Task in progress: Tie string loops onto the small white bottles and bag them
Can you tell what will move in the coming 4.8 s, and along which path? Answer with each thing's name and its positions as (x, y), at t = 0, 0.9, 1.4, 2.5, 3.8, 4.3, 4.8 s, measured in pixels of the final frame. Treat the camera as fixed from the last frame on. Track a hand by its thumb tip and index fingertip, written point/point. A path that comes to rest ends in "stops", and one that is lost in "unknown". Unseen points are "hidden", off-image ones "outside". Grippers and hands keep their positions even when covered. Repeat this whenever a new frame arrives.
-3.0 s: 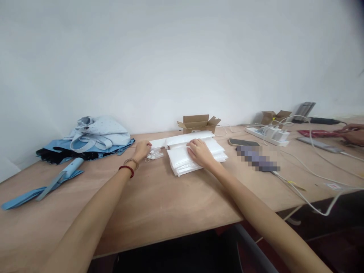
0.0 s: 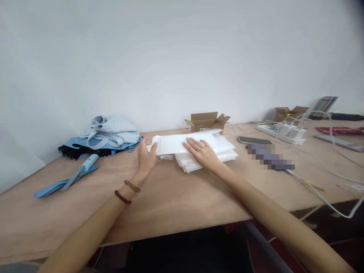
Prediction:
white bubble mailer: (181, 143) (193, 154) (199, 151) (198, 151) (199, 152) stops
small white bottle with string loop: (167, 158) (167, 158) (167, 158) hidden (160, 155) (159, 149) (171, 152)
left hand: (157, 144)/(155, 140) (168, 150)/(168, 153) (153, 155)/(154, 154) (158, 154)/(157, 156) (151, 160)/(150, 163) (150, 145)/(151, 147) (170, 156)/(174, 158)
right hand: (193, 151)/(183, 144) (186, 166)/(178, 146) (188, 159)/(184, 141) (188, 157)/(185, 140) (189, 156)/(186, 142) (188, 158)/(186, 142) (187, 160)/(181, 145)

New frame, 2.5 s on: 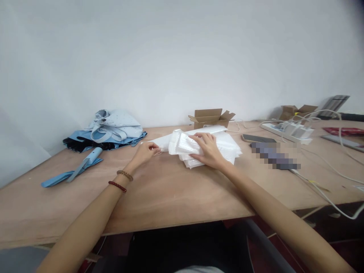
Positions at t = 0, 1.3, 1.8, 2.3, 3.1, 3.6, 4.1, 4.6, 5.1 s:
white bubble mailer: (201, 147) (203, 148) (202, 148) (202, 150) (199, 151) (197, 153) (194, 147) (197, 149) (201, 148)
small white bottle with string loop: hidden (162, 151) (162, 144) (174, 147) hidden hidden hidden hidden hidden
left hand: (161, 150)/(159, 151) (154, 155)/(152, 158) (153, 140)/(154, 142) (173, 151)/(177, 153) (174, 158)/(174, 154) (177, 160)/(177, 155) (177, 151)/(177, 146) (172, 148)/(170, 154) (172, 155)/(178, 151)
right hand: (191, 153)/(188, 136) (191, 152)/(189, 138) (191, 154)/(189, 138) (189, 156)/(184, 141) (189, 156)/(181, 144) (189, 159)/(180, 145) (192, 154)/(183, 142) (191, 155)/(178, 150) (190, 152)/(182, 151)

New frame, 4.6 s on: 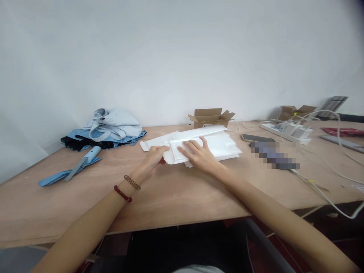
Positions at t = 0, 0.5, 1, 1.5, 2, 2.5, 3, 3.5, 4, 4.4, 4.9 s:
white bubble mailer: (197, 148) (201, 146) (197, 133) (207, 137) (213, 137) stops
white bubble mailer: (160, 141) (160, 141) (160, 141) (160, 141) (162, 139) (159, 126) (189, 136) (191, 140) (200, 153) (200, 153) (202, 149)
left hand: (172, 147)/(170, 153) (171, 154)/(178, 150) (174, 144)/(173, 148) (167, 139)/(168, 142) (154, 146)/(152, 148) (146, 143)/(145, 144) (170, 152)/(176, 150) (163, 147)/(153, 138) (175, 154)/(176, 147) (175, 150)/(175, 153) (155, 151)/(154, 152)
right hand: (190, 154)/(178, 149) (190, 151)/(182, 150) (197, 142)/(189, 134) (197, 142)/(195, 137) (195, 144)/(194, 137) (192, 145)/(191, 136) (195, 147)/(183, 140) (192, 151)/(184, 147) (184, 167)/(179, 143) (185, 165)/(179, 144) (187, 155)/(184, 143)

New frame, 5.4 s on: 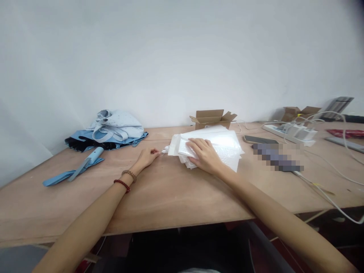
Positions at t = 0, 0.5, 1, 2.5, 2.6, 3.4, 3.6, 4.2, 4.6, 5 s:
white bubble mailer: (204, 151) (204, 152) (205, 151) (203, 156) (203, 157) (200, 150) (203, 150) (205, 147) (195, 130) (205, 135)
small white bottle with string loop: (165, 151) (164, 144) (171, 145) hidden hidden hidden hidden hidden hidden hidden
left hand: (162, 153)/(160, 155) (155, 144)/(154, 145) (165, 146)/(167, 146) (177, 154)/(180, 156) (175, 153)/(178, 153) (163, 143)/(163, 142) (169, 149)/(173, 145) (169, 151)/(179, 146) (174, 135)/(173, 139) (185, 136)/(181, 139)
right hand: (190, 156)/(187, 146) (189, 157)/(186, 145) (191, 154)/(189, 142) (187, 161)/(182, 149) (187, 161)/(181, 149) (191, 155)/(180, 149) (190, 156)/(179, 150) (191, 153)/(181, 148) (202, 142)/(200, 127) (197, 147)/(195, 135)

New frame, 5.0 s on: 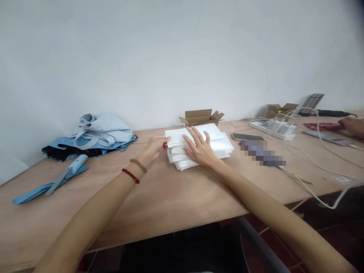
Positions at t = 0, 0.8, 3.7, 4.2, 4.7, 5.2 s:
white bubble mailer: (193, 136) (191, 134) (189, 118) (188, 134) hidden hidden
stack of white bubble mailers: (199, 152) (199, 152) (199, 152) (201, 151) (196, 145) (176, 142)
left hand: (173, 138)/(170, 141) (169, 138)/(169, 139) (195, 119)/(196, 124) (215, 151)/(213, 131) (201, 145)/(198, 125) (177, 137)/(178, 128)

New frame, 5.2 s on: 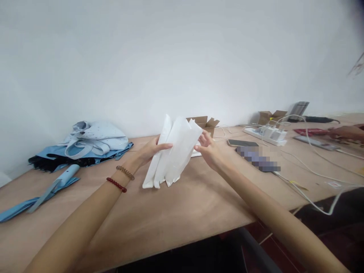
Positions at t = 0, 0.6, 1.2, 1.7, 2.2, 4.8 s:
stack of white bubble mailers: (173, 152) (169, 152) (166, 151) (163, 152) (165, 151) (168, 138)
left hand: (175, 146)/(176, 136) (168, 169)/(162, 145) (159, 158)/(162, 150) (161, 162)/(160, 150) (167, 171)/(168, 157) (162, 160)/(152, 146)
right hand: (193, 148)/(195, 128) (168, 163)/(169, 140) (170, 155)/(172, 137) unknown

